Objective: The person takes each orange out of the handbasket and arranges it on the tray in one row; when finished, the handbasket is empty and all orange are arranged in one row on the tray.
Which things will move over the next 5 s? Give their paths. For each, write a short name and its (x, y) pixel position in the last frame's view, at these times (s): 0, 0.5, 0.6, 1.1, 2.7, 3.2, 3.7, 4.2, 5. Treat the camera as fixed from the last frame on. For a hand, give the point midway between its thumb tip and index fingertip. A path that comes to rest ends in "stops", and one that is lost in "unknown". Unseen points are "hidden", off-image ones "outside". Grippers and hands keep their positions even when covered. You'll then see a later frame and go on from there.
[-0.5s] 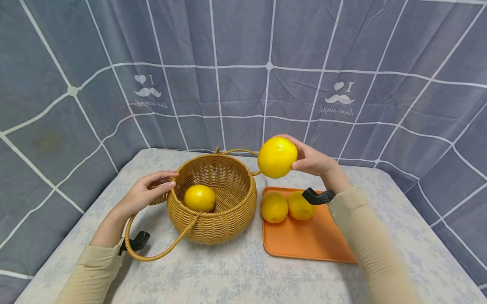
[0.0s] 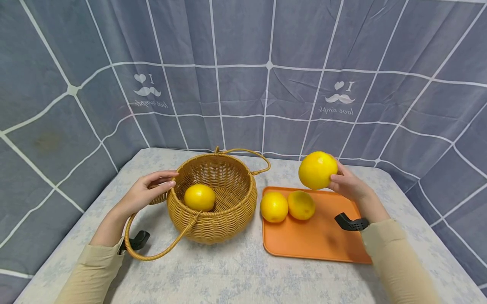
large yellow orange: (310, 177) (335, 193) (336, 195) (336, 206) (329, 213) stops

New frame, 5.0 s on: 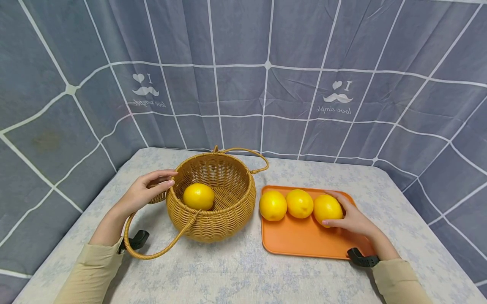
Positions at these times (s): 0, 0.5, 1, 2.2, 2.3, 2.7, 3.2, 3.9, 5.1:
large yellow orange: (328, 210) (330, 210) (332, 209) (340, 207) stops
right hand: (322, 206) (322, 205) (324, 203) (331, 197) (332, 195) (322, 175) (266, 142) (195, 162) (194, 192)

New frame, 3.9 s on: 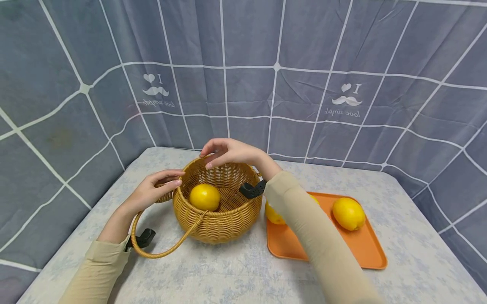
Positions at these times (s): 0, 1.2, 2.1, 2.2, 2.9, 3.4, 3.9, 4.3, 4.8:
round yellow orange: (205, 198) (205, 198) (210, 198) (211, 198) (212, 198) (213, 197) (215, 196) (216, 195) (210, 177)
right hand: (203, 162) (200, 192) (201, 193) (203, 193) (205, 195) (207, 194) (206, 197) (207, 194) (207, 172)

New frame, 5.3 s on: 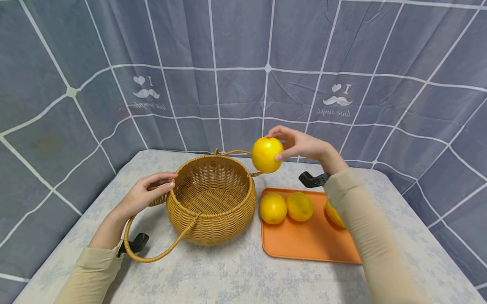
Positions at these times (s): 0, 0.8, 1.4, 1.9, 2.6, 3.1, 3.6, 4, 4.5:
round yellow orange: (268, 155) (363, 179) (368, 205) (358, 211) (354, 214) stops
right hand: (269, 150) (366, 174) (370, 200) (359, 205) (353, 205) (352, 204) (349, 204) (348, 205) (348, 208)

